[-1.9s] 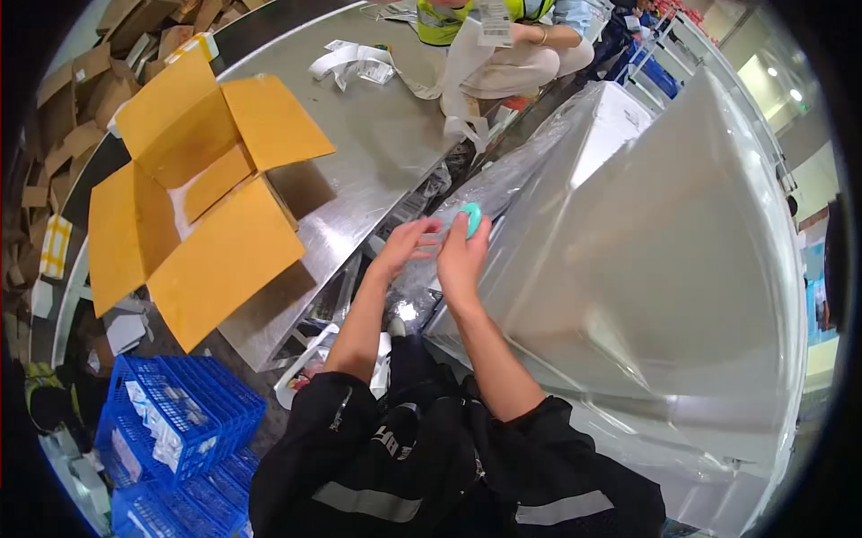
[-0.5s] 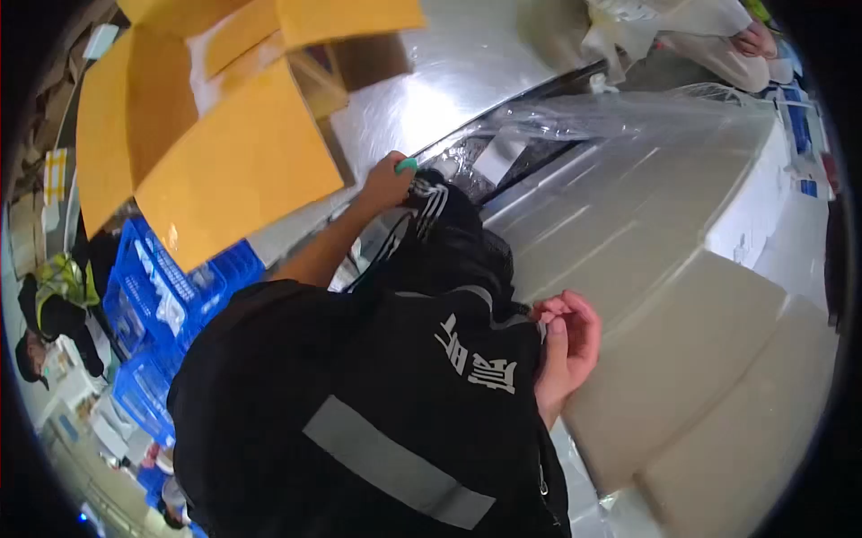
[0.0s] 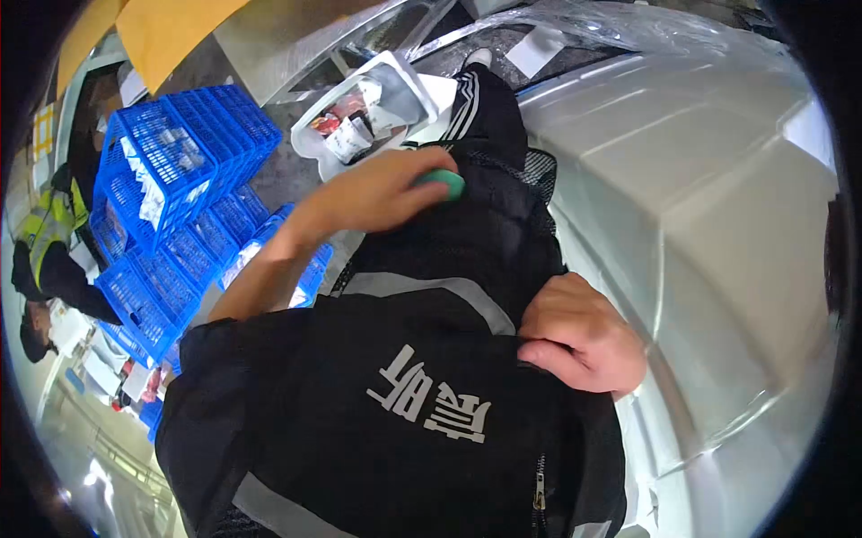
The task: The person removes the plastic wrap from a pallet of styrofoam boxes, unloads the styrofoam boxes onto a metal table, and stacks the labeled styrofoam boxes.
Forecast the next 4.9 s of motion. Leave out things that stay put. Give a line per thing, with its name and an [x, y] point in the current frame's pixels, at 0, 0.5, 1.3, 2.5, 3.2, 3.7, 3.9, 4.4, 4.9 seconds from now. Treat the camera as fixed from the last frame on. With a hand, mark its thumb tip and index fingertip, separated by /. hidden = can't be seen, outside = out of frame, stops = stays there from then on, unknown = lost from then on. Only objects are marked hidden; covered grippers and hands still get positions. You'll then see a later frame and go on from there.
small teal cutter: [443, 183] [469, 238] [469, 418] [443, 466] hidden hidden hidden hidden hidden
left hand: [441, 187]/[441, 174] [475, 256]/[476, 246] [456, 432]/[462, 427] [469, 407]/[473, 408] [485, 445]/[483, 442] [510, 457]/[513, 452] [516, 463]/[519, 458] [502, 473]/[504, 469] [519, 474]/[518, 471]
right hand: [527, 346]/[530, 332] [522, 259]/[514, 244] [470, 420]/[468, 414] [442, 467]/[448, 461] [471, 463]/[472, 458] [504, 456]/[507, 452] [505, 457]/[507, 454] [495, 470]/[496, 468] [505, 468]/[507, 464]

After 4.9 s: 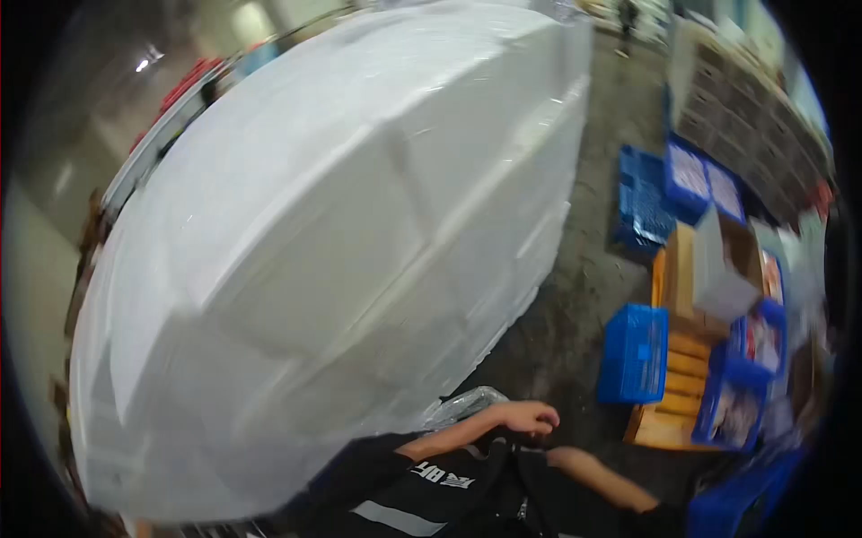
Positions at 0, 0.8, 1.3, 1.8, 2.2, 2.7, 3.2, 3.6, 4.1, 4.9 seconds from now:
small teal cutter: hidden hidden hidden [508, 67] [443, 95] [384, 86] [333, 83] [289, 119] hidden hidden
left hand: [545, 432]/[553, 426] [639, 193]/[643, 198] [575, 120]/[571, 119] [505, 72]/[506, 74] [443, 92]/[443, 96] [410, 105]/[406, 112] [333, 80]/[334, 82] [289, 117]/[289, 119] [247, 150]/[247, 153] [196, 189]/[197, 193]
right hand: [546, 466]/[536, 464] [656, 224]/[650, 226] [614, 131]/[609, 136] [505, 63]/[498, 62] [451, 68]/[443, 70] [386, 82]/[381, 85] [333, 89]/[333, 92] [286, 109]/[286, 111] [239, 144]/[240, 146] [204, 204]/[204, 206]

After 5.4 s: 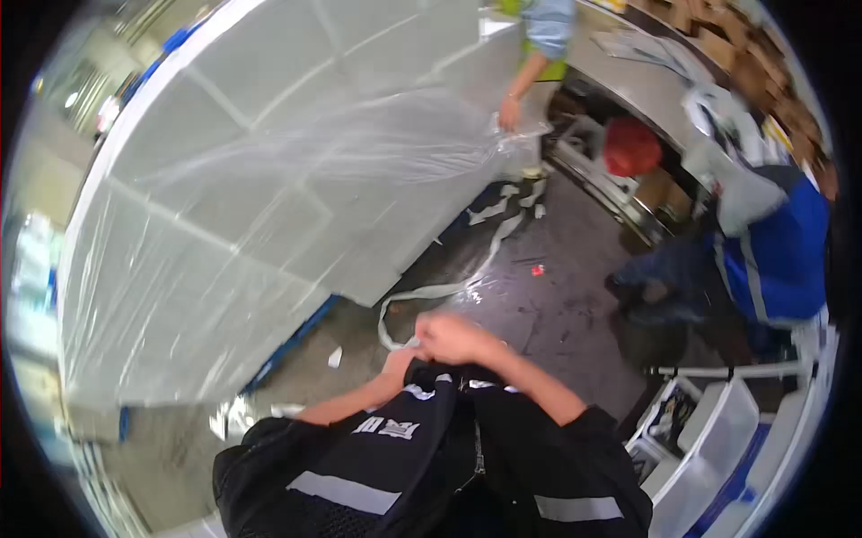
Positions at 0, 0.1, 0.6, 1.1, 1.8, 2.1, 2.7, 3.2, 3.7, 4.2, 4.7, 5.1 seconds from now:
clear plastic pallet wrap: [384, 141] [384, 141] [328, 192] [325, 278] [340, 312] [248, 328] [339, 343] [333, 357] stops
left hand: [428, 366]/[427, 362] [426, 369]/[424, 365] [294, 361]/[287, 339] [239, 259]/[224, 262] [211, 289]/[211, 277] [142, 331]/[141, 323] [200, 426]/[200, 424] [177, 469]/[179, 468] [156, 457]/[157, 456] [165, 460]/[168, 461] [124, 404]/[126, 405] [103, 327]/[107, 324]
right hand: [421, 345]/[426, 339] [384, 270]/[383, 243] [266, 242]/[256, 215] [284, 320]/[280, 304] [220, 340]/[216, 330] [153, 324]/[154, 319] [245, 326]/[256, 320] [212, 380]/[219, 376] [221, 419]/[226, 417] [137, 407]/[141, 404] [139, 365]/[138, 369] [137, 329]/[138, 331]

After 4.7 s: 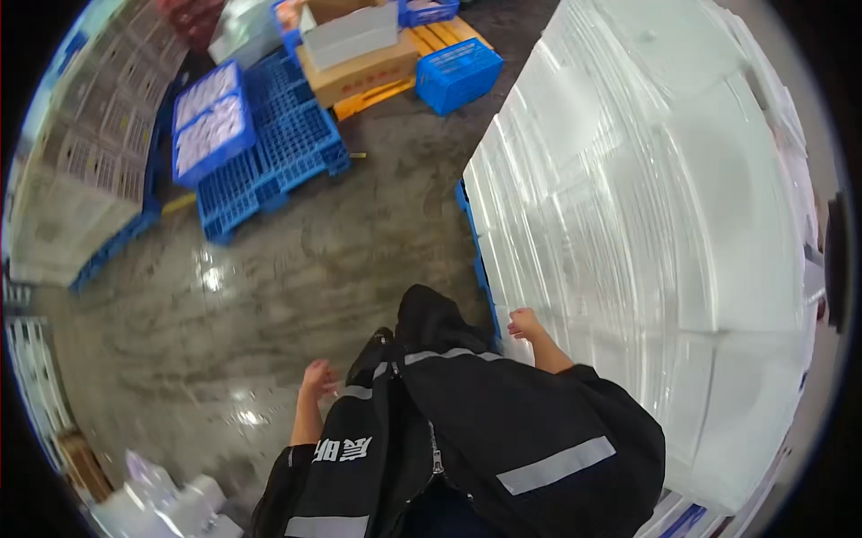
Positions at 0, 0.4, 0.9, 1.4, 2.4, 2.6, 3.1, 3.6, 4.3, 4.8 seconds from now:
clear plastic pallet wrap: [649, 356] [649, 356] [649, 356] [649, 356] [724, 124] [723, 131] [674, 114] [640, 91] [661, 113] hidden
left hand: [331, 377]/[332, 379] [373, 152]/[383, 149] [460, 41]/[476, 46] [563, 32]/[571, 41] [679, 75]/[681, 81] [694, 88]/[697, 96] [691, 121]/[698, 135] [666, 86]/[663, 88] [666, 85]/[665, 84] [733, 146]/[733, 148]
right hand: [511, 317]/[507, 325] [483, 224]/[485, 228] [500, 102]/[500, 110] [571, 108]/[569, 121] [748, 138]/[746, 142] [733, 138]/[732, 141] [631, 75]/[630, 74] [640, 52]/[636, 54] [660, 108]/[658, 110] [711, 145]/[712, 154]

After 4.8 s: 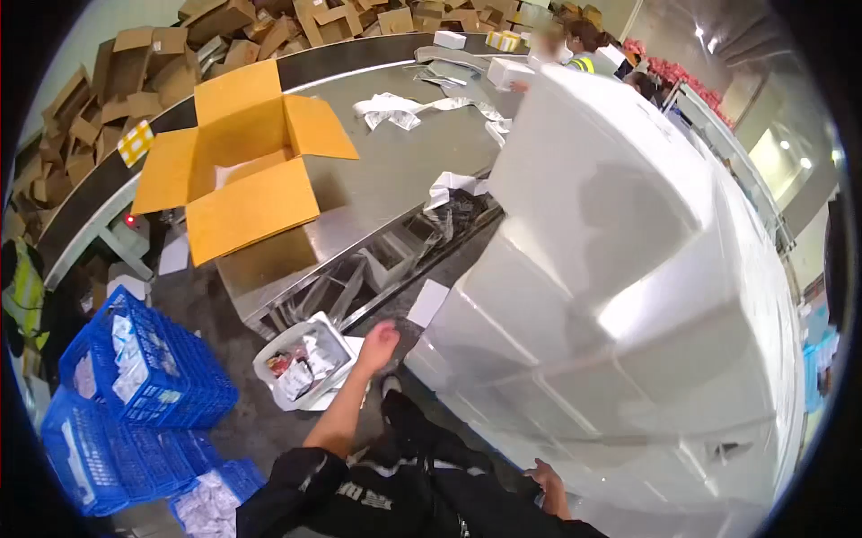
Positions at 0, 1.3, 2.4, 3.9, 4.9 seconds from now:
white labeled styrofoam box: [606, 161] [613, 244] [603, 177] [385, 101] [392, 28]
left hand: [391, 342]/[388, 331] [611, 111]/[626, 123] [599, 160]/[605, 158] [364, 131]/[364, 135] [365, 119]/[351, 124]
right hand: [527, 477]/[536, 462] [567, 533]/[572, 523] [574, 285]/[598, 328] [475, 129]/[466, 138] [418, 162]/[442, 157]

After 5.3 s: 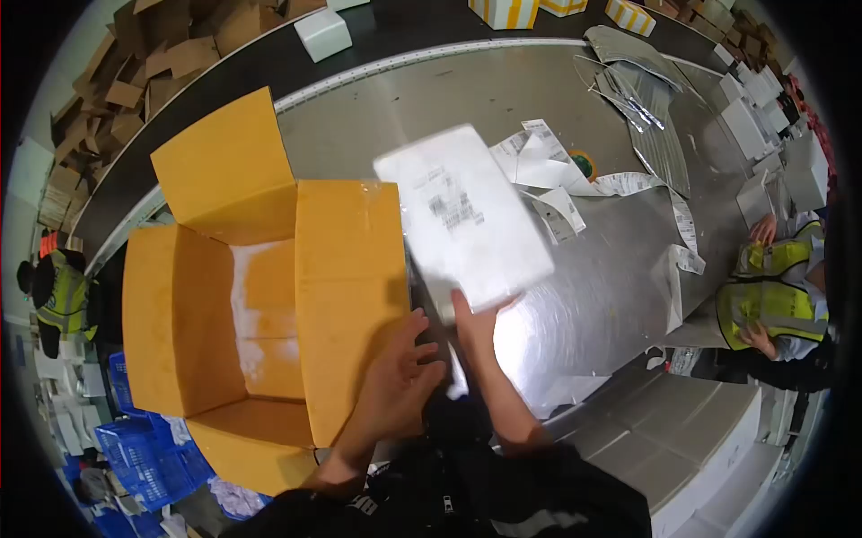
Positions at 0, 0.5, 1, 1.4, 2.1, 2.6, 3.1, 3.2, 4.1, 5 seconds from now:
white labeled styrofoam box: [462, 222] [148, 114] [148, 114] [148, 114] [148, 114] [148, 114] [148, 114] [148, 114] [148, 114] hidden
left hand: [439, 367]/[421, 320] [330, 345]/[295, 308] [337, 348]/[298, 310] [337, 348]/[298, 313] [402, 420]/[413, 428] [568, 427]/[555, 428] [551, 450]/[575, 419] [555, 464]/[584, 439] [650, 460]/[674, 418] [695, 469]/[710, 438]
right hand: [454, 288]/[512, 287] [451, 208]/[470, 193] [515, 326]/[512, 325] [535, 302]/[533, 301] [551, 387]/[550, 382] [556, 411]/[542, 402] [557, 439]/[551, 433] [566, 449]/[552, 442] [651, 447]/[665, 429] [652, 500]/[670, 501]

